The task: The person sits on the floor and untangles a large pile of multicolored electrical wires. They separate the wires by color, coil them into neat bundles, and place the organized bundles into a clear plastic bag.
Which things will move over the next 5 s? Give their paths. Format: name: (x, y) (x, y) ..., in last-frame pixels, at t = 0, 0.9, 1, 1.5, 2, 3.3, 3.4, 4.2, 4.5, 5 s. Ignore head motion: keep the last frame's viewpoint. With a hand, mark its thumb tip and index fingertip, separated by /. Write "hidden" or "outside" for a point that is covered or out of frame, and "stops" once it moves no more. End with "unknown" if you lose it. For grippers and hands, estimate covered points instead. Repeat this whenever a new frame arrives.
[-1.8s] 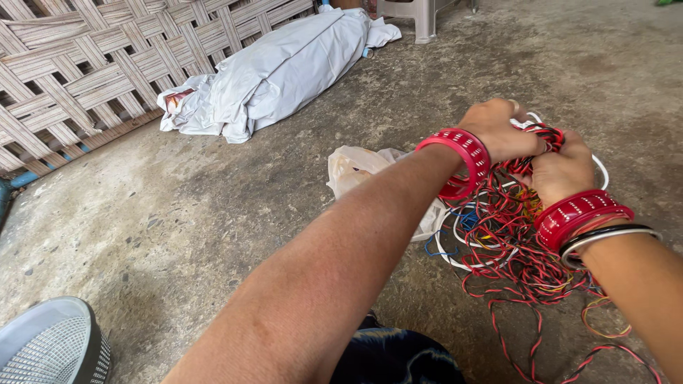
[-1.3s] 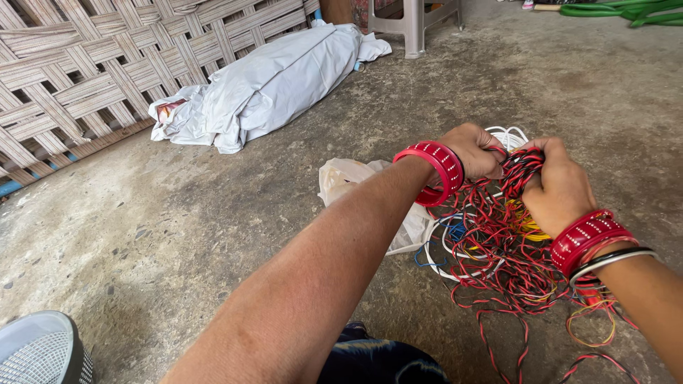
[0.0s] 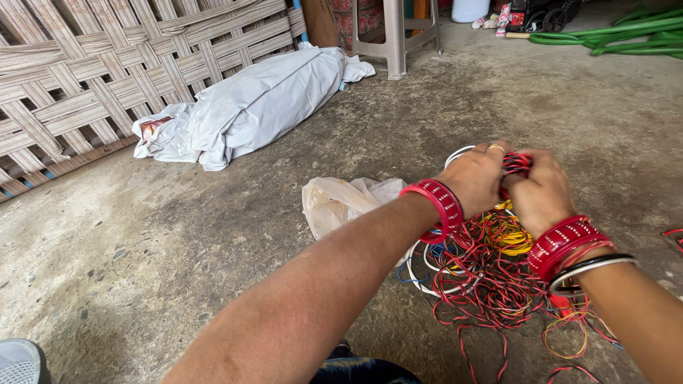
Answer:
red and black twisted wire bundle: (515, 165) (530, 170) (532, 169) (525, 162) (506, 127) (473, 125) (477, 129) (481, 130) (484, 121) (513, 151)
left hand: (501, 188)/(501, 155) (512, 189)/(530, 143) (510, 189)/(528, 144) (508, 177)/(517, 132) (496, 136)/(491, 96) (459, 124)/(463, 123) (461, 125)/(462, 124) (478, 135)/(453, 123) (479, 133)/(467, 92) (513, 156)/(505, 122)
right hand: (510, 170)/(521, 158) (528, 185)/(526, 162) (527, 178)/(530, 161) (516, 179)/(522, 149) (503, 183)/(478, 189) (474, 197)/(493, 170) (470, 196)/(505, 155) (505, 160)/(502, 157) (498, 160)/(506, 145) (536, 148)/(523, 144)

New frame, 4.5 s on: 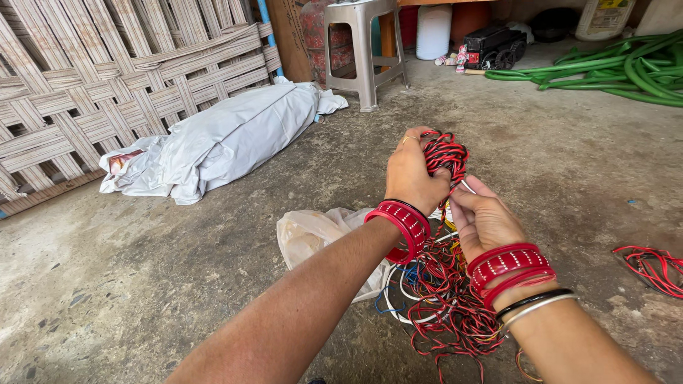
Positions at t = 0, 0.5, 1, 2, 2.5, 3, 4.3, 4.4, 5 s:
red and black twisted wire bundle: (445, 156) (472, 182) (468, 180) (452, 199) (457, 189) (421, 174) (490, 191) (492, 199) (485, 192)
left hand: (441, 167)/(428, 130) (472, 187)/(463, 157) (496, 214)/(466, 170) (453, 197)/(454, 192) (463, 192)/(464, 175) (419, 171)/(421, 167) (487, 137)/(490, 162) (510, 178)/(493, 182) (482, 181)/(490, 176)
right hand: (459, 191)/(466, 176) (491, 179)/(480, 176) (477, 188)/(471, 185) (465, 196)/(453, 192) (477, 189)/(463, 181) (451, 243)/(441, 232) (526, 146)/(513, 185) (515, 150)/(506, 180) (499, 175)/(484, 186)

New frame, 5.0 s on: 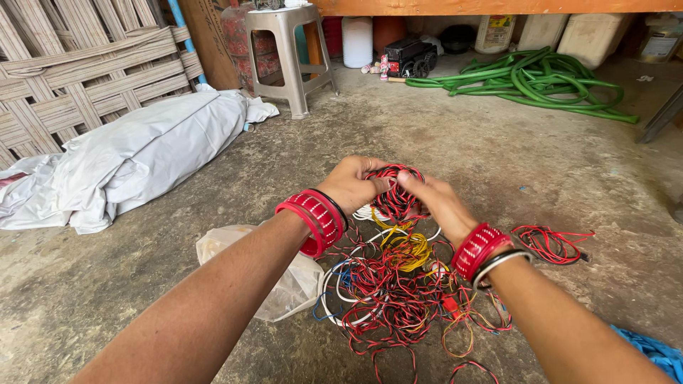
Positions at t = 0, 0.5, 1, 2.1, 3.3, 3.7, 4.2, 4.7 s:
red and black twisted wire bundle: (396, 192) (390, 189) (388, 209) (376, 216) (321, 143) (319, 152) (381, 232) (406, 231)
left hand: (393, 182)/(399, 177) (395, 189)/(396, 177) (380, 211)/(385, 185) (385, 205)/(386, 191) (330, 139)/(300, 139) (333, 160)/(297, 122) (391, 197)/(398, 211) (420, 205)/(417, 219)
right hand: (405, 176)/(396, 186) (422, 152)/(386, 183) (389, 219)/(380, 211) (375, 225)/(374, 209) (332, 240)/(334, 234) (344, 238)/(347, 239) (400, 206)/(405, 198) (424, 206)/(416, 200)

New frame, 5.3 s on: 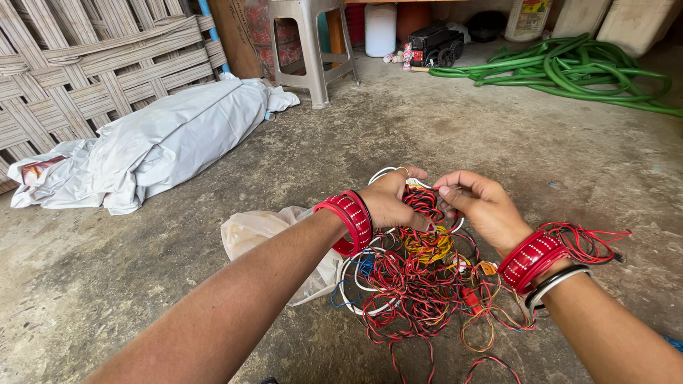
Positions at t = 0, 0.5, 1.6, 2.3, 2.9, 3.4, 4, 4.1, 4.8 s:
red and black twisted wire bundle: (422, 205) (426, 209) (426, 198) (416, 177) (379, 147) (405, 139) (366, 163) (364, 168) (367, 195)
left hand: (427, 230)/(427, 177) (418, 234)/(433, 179) (427, 204)/(436, 166) (422, 161)/(427, 156) (382, 126)/(386, 110) (408, 120)/(416, 106) (366, 141)/(367, 150) (361, 145)/(364, 149) (377, 169)/(396, 168)
right hand: (442, 192)/(433, 188) (426, 230)/(420, 190) (436, 202)/(427, 190) (455, 165)/(419, 171) (429, 247)/(427, 242) (426, 225)/(419, 228) (460, 202)/(451, 210) (477, 207)/(475, 213) (511, 187)/(504, 193)

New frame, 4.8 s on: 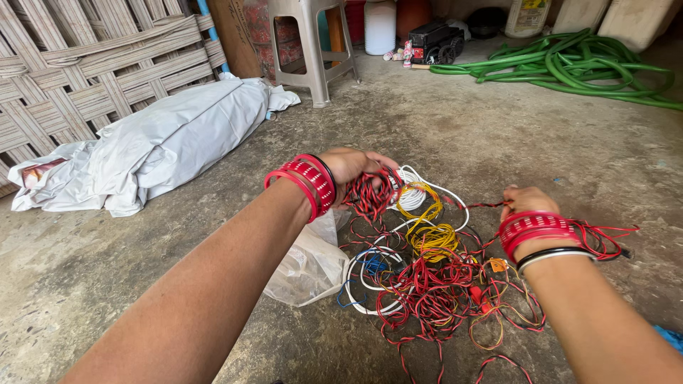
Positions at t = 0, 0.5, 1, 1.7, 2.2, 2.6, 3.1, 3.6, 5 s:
red and black twisted wire bundle: (369, 193) (394, 174) (365, 177) (394, 195) (393, 183) (376, 180) (381, 208) (423, 179) (427, 173)
left hand: (380, 166)/(398, 166) (395, 148)/(412, 145) (367, 152)/(373, 144) (404, 166)/(407, 170) (402, 163)/(402, 166) (372, 162)/(365, 169) (392, 187)/(383, 198) (419, 147)/(427, 155) (454, 157)/(443, 174)
right hand: (514, 183)/(507, 189) (424, 209)/(411, 190) (456, 181)/(447, 187) (459, 181)/(458, 184) (449, 203)/(456, 204) (420, 186)/(417, 193) (482, 177)/(479, 178) (499, 187)/(505, 192) (435, 180)/(440, 160)

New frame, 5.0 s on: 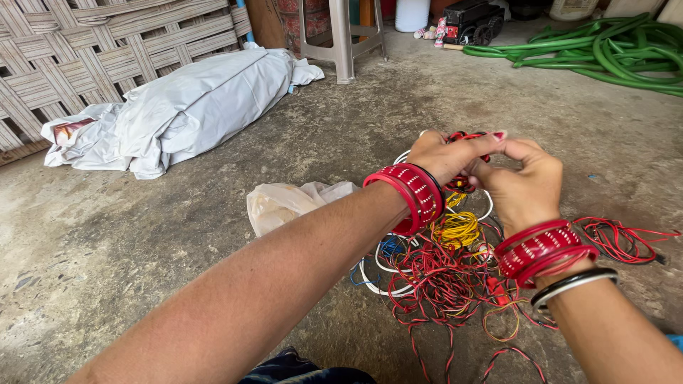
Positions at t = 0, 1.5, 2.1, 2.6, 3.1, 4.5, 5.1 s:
red and black twisted wire bundle: (464, 158) (467, 170) (481, 167) (483, 172) (497, 179) (490, 130) (459, 121)
left hand: (498, 143)/(481, 160) (469, 161)/(443, 152) (500, 156)/(497, 150) (508, 163)/(506, 157) (529, 183)/(520, 180) (479, 127)/(460, 112) (450, 103)/(458, 116)
right hand: (472, 166)/(480, 145) (470, 167)/(459, 157) (481, 171)/(472, 149) (487, 174)/(477, 153) (504, 189)/(481, 166) (471, 175)/(458, 172) (450, 239)/(450, 223)

